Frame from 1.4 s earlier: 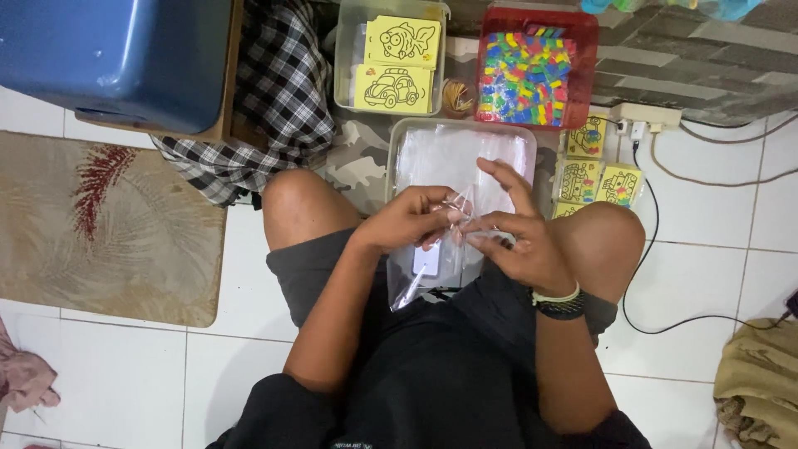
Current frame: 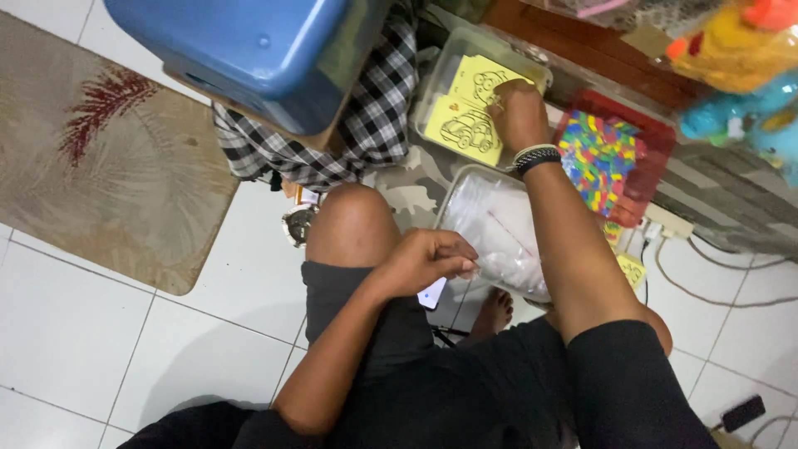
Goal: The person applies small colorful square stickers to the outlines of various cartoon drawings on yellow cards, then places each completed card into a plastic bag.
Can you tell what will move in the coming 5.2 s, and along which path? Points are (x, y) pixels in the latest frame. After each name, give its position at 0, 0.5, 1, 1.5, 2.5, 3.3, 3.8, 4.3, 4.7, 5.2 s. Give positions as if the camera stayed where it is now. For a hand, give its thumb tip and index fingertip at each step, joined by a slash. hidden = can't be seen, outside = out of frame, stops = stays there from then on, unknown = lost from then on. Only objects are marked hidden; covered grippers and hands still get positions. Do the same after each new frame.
yellow card with fish drawing: (489, 85) (481, 86) (486, 103) (573, 233) outside (659, 321) (633, 365) (557, 329) (545, 309) (516, 278)
small clear plastic bag: (491, 253) (482, 248) (486, 244) (503, 254) (570, 302) hidden hidden hidden hidden hidden
left hand: (467, 266)/(475, 259) (460, 263)/(464, 260) (458, 254)/(464, 246) (486, 239)/(487, 228) (553, 296)/(560, 282) (544, 295)/(542, 287) (557, 307)/(552, 299) (520, 301)/(522, 290) (494, 287)/(498, 275) (476, 263)/(480, 250)
right hand: (491, 114)/(496, 96) (493, 107)/(497, 100) (497, 111)/(496, 109) (576, 232)/(563, 229) (667, 288)/(784, 277) (641, 279)/(657, 270) (606, 309)/(593, 298) (542, 290)/(543, 290) (543, 284)/(547, 286) (621, 207)/(623, 205)

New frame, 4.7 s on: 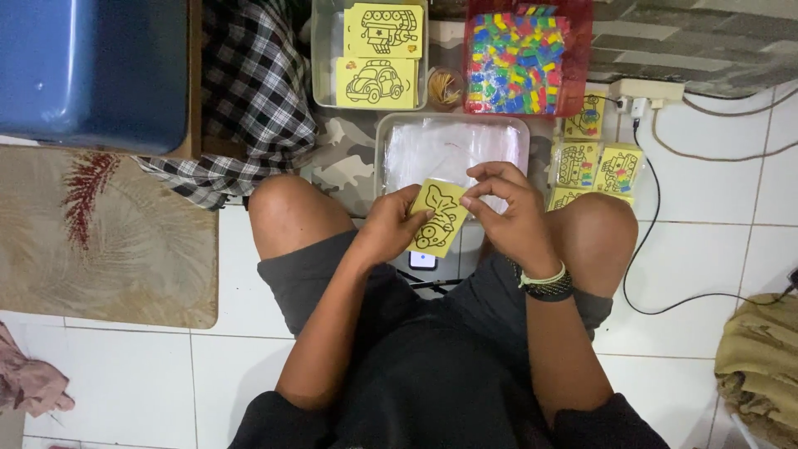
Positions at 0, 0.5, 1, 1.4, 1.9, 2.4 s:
yellow card with fish drawing: (436, 217) (413, 199) (410, 199) (410, 202) (405, 200) (423, 197)
strip of colorful square stickers: hidden hidden hidden hidden (542, 78) (560, 123)
left hand: (428, 218)/(431, 205) (401, 200)/(404, 186) (398, 198)/(402, 189) (398, 201)/(400, 194) (395, 199)/(397, 191) (406, 203)/(409, 185)
right hand: (463, 197)/(466, 197) (541, 89)/(541, 87) (517, 102)/(527, 102) (526, 100)/(537, 96) (541, 79)/(544, 73) (564, 133)/(574, 118)

